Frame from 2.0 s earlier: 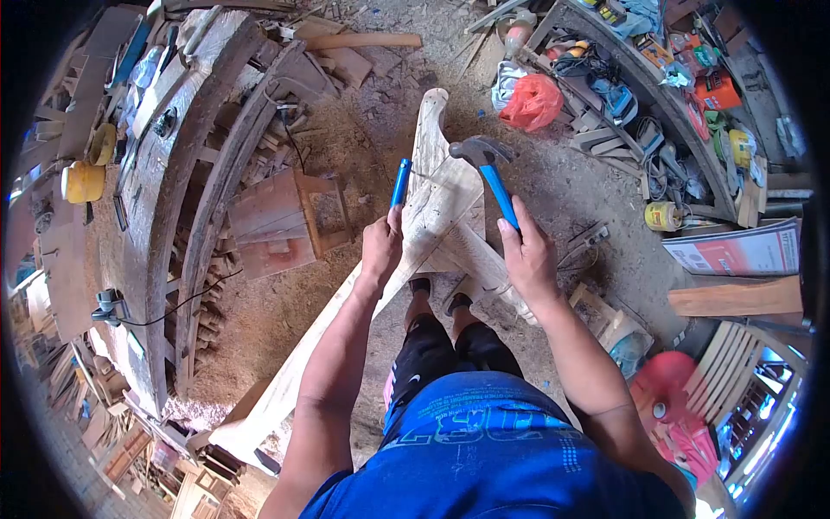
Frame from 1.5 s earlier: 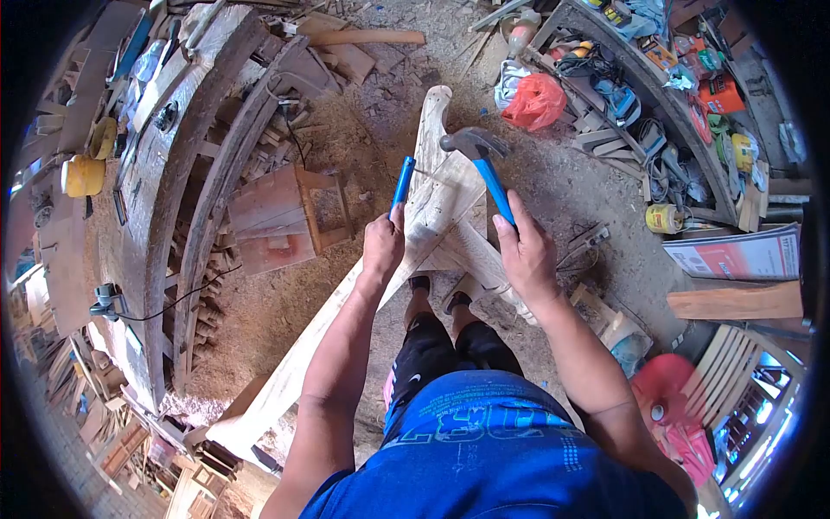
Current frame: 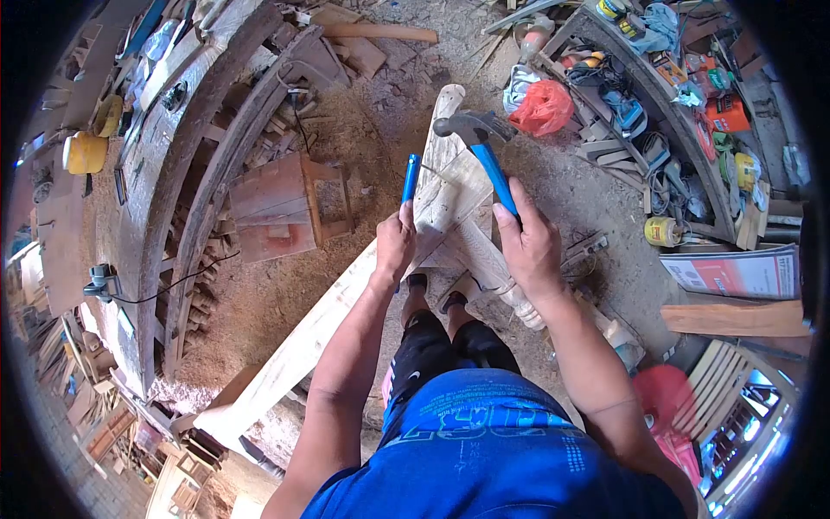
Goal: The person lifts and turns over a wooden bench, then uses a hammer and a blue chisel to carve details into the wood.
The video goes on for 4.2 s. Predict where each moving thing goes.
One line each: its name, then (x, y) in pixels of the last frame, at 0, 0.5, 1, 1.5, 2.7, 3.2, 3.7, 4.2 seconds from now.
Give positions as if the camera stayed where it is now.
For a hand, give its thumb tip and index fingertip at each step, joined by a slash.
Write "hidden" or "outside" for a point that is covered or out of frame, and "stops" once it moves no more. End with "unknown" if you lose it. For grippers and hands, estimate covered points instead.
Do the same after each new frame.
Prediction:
blue-handled claw hammer: (488, 160) (443, 166) (466, 175) (479, 186) (438, 191) (451, 206) (487, 180) (477, 204)
blue chisel (tube-handled punch): (409, 188) (411, 190) (399, 197) (406, 207) (406, 210) (406, 207) (390, 239) (374, 336)
left hand: (407, 202)/(409, 231) (410, 200)/(406, 222) (399, 211)/(400, 241) (404, 221)/(402, 248) (405, 222)/(400, 247) (405, 219)/(401, 248) (388, 252)/(399, 282) (375, 349)/(383, 367)
right hand: (503, 210)/(512, 180) (479, 206)/(470, 175) (489, 221)/(491, 187) (498, 231)/(504, 199) (472, 228)/(464, 194) (481, 241)/(478, 212) (502, 222)/(509, 196) (492, 234)/(493, 208)

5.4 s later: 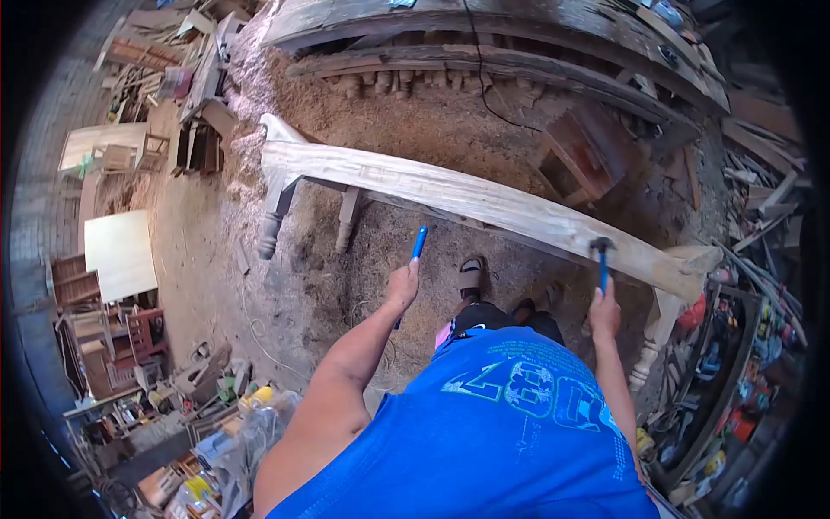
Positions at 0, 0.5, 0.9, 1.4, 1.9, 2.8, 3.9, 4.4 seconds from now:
blue-handled claw hammer: (603, 267) (555, 247) (521, 227) (434, 203) (413, 185) (358, 161) (244, 121) (288, 127)
blue chisel (tube-handled punch): (416, 253) (399, 312) (379, 325) (304, 293) (306, 242) (266, 159) stops
left hand: (417, 259)/(414, 278) (400, 319)/(401, 336) (380, 330)/(383, 348) (304, 298)/(316, 314) (303, 248)/(319, 267) (264, 164)/(278, 178) (260, 161)/(268, 177) (259, 164)/(270, 175)
right hand: (600, 291)/(609, 276) (561, 270)/(569, 266) (531, 251)/(541, 247) (441, 225)/(454, 221) (423, 204)/(433, 199) (363, 176)/(372, 171) (247, 130)/(247, 122) (291, 141)/(299, 138)

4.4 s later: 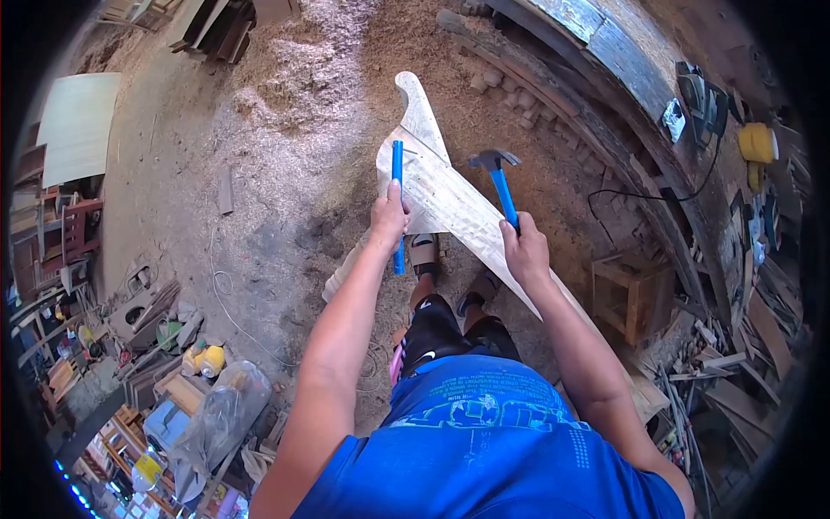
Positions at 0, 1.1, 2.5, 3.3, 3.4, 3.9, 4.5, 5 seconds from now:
blue-handled claw hammer: (501, 186) (502, 172) (488, 160) (513, 173) (513, 172) (510, 165) (512, 128) (507, 121)
blue chisel (tube-handled punch): (397, 173) (433, 166) (434, 168) (418, 151) (420, 149) (425, 151) stops
left hand: (395, 180)/(408, 210) (429, 179)/(421, 199) (431, 182)/(423, 203) (415, 162)/(419, 191) (418, 160)/(419, 188) (422, 161)/(418, 186) stops
right hand: (505, 223)/(513, 223) (510, 214)/(519, 207) (496, 199)/(506, 196) (512, 211)/(521, 208) (513, 210)/(521, 207) (510, 204)/(520, 200) (508, 173)/(522, 164) (505, 169)/(519, 159)

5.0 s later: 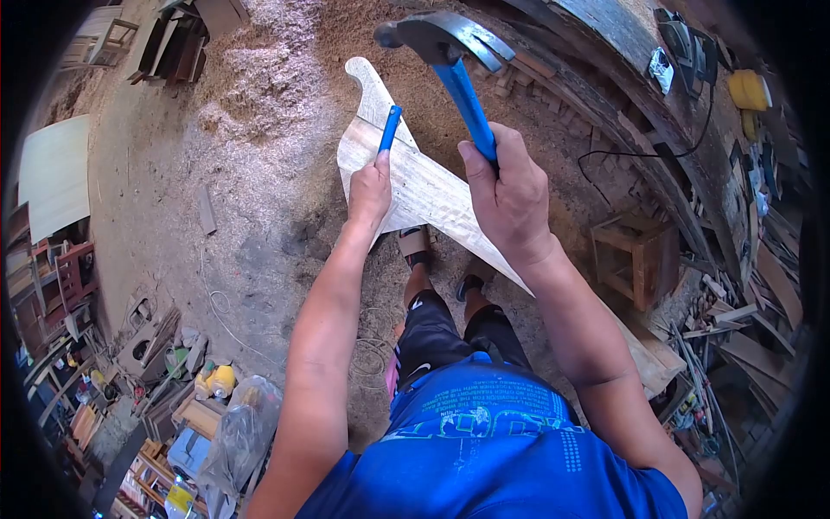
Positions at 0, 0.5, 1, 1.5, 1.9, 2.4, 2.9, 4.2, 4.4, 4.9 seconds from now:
blue-handled claw hammer: (460, 91) (463, 76) (459, 97) (452, 77) (435, 62) (387, 51) (402, 55) (381, 15) stops
blue chisel (tube-handled punch): (388, 138) (387, 139) (361, 144) (340, 81) (344, 79) (350, 83) (343, 79) stops
left hand: (385, 151)/(383, 173) (386, 151)/(381, 174) (361, 158)/(372, 184) (339, 93)/(348, 122) (343, 91)/(345, 120) (347, 94)/(350, 123) (341, 92)/(343, 120) stops
right hand: (467, 151)/(482, 135) (466, 141)/(484, 123) (463, 149)/(479, 134) (459, 131)/(469, 121) (444, 115)/(456, 105) (409, 89)/(424, 87) (424, 97)/(439, 97) (373, 42)/(388, 36) unknown

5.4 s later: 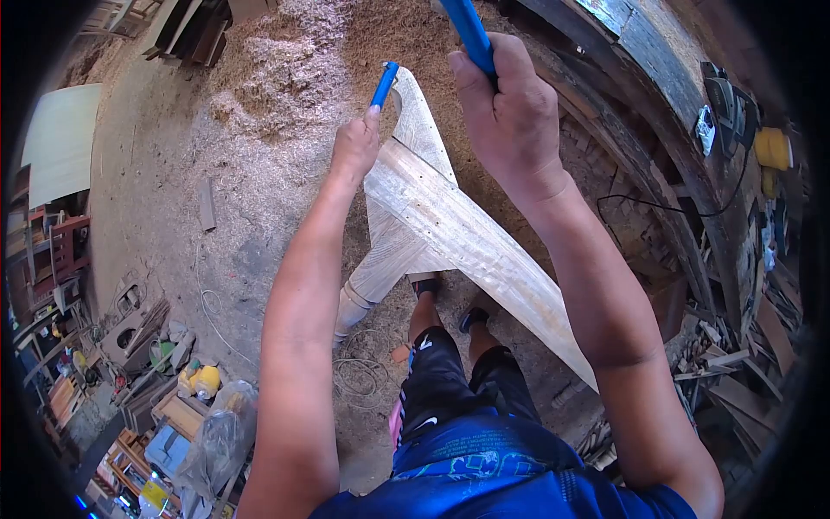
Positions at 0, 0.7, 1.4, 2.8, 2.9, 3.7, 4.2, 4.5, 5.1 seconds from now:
blue-handled claw hammer: (467, 23) (482, 18) (449, 65) (465, 48) (462, 44) (436, 14) (475, 38) (470, 31) (478, 22)
right hand: (456, 64)/(477, 59) (452, 46)/(471, 40) (469, 114)/(484, 110) (481, 102)/(496, 99) (479, 99)/(494, 95) (455, 74)/(471, 71) (487, 97)/(502, 93) (483, 92)/(498, 88) (475, 71)/(493, 68)

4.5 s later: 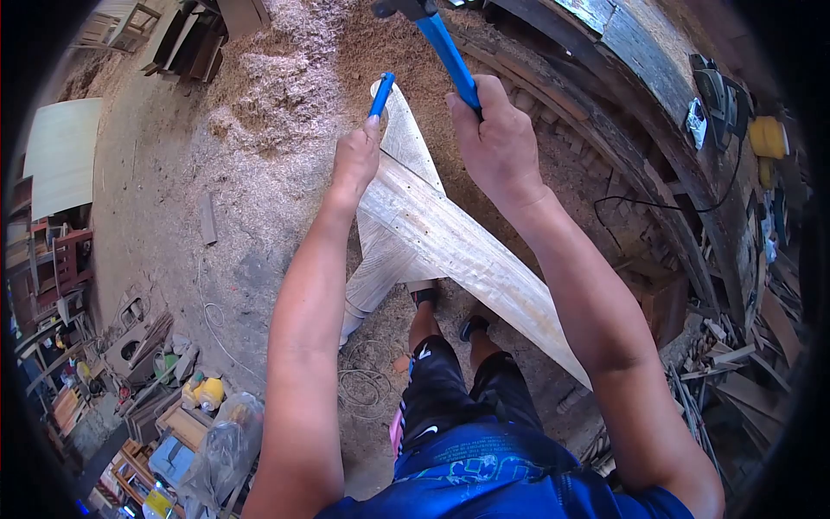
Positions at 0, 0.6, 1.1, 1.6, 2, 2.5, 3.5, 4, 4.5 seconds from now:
blue-handled claw hammer: (440, 42) (443, 32) (417, 43) (489, 115) (500, 116) (486, 102) (468, 81) (442, 115) (445, 114)
blue chisel (tube-handled punch): (380, 101) (379, 103) (379, 101) (395, 124) stops
left hand: (376, 116)/(370, 149) (376, 116)/(370, 149) (376, 116)/(370, 143) (394, 139)/(388, 169) stops
right hand: (456, 100)/(471, 95) (444, 80)/(462, 76) (447, 90)/(456, 88) (498, 165)/(512, 167) (506, 169)/(520, 171) (497, 159)/(512, 161) (483, 145)/(501, 141) (473, 150)/(485, 144) (478, 155)/(490, 152)

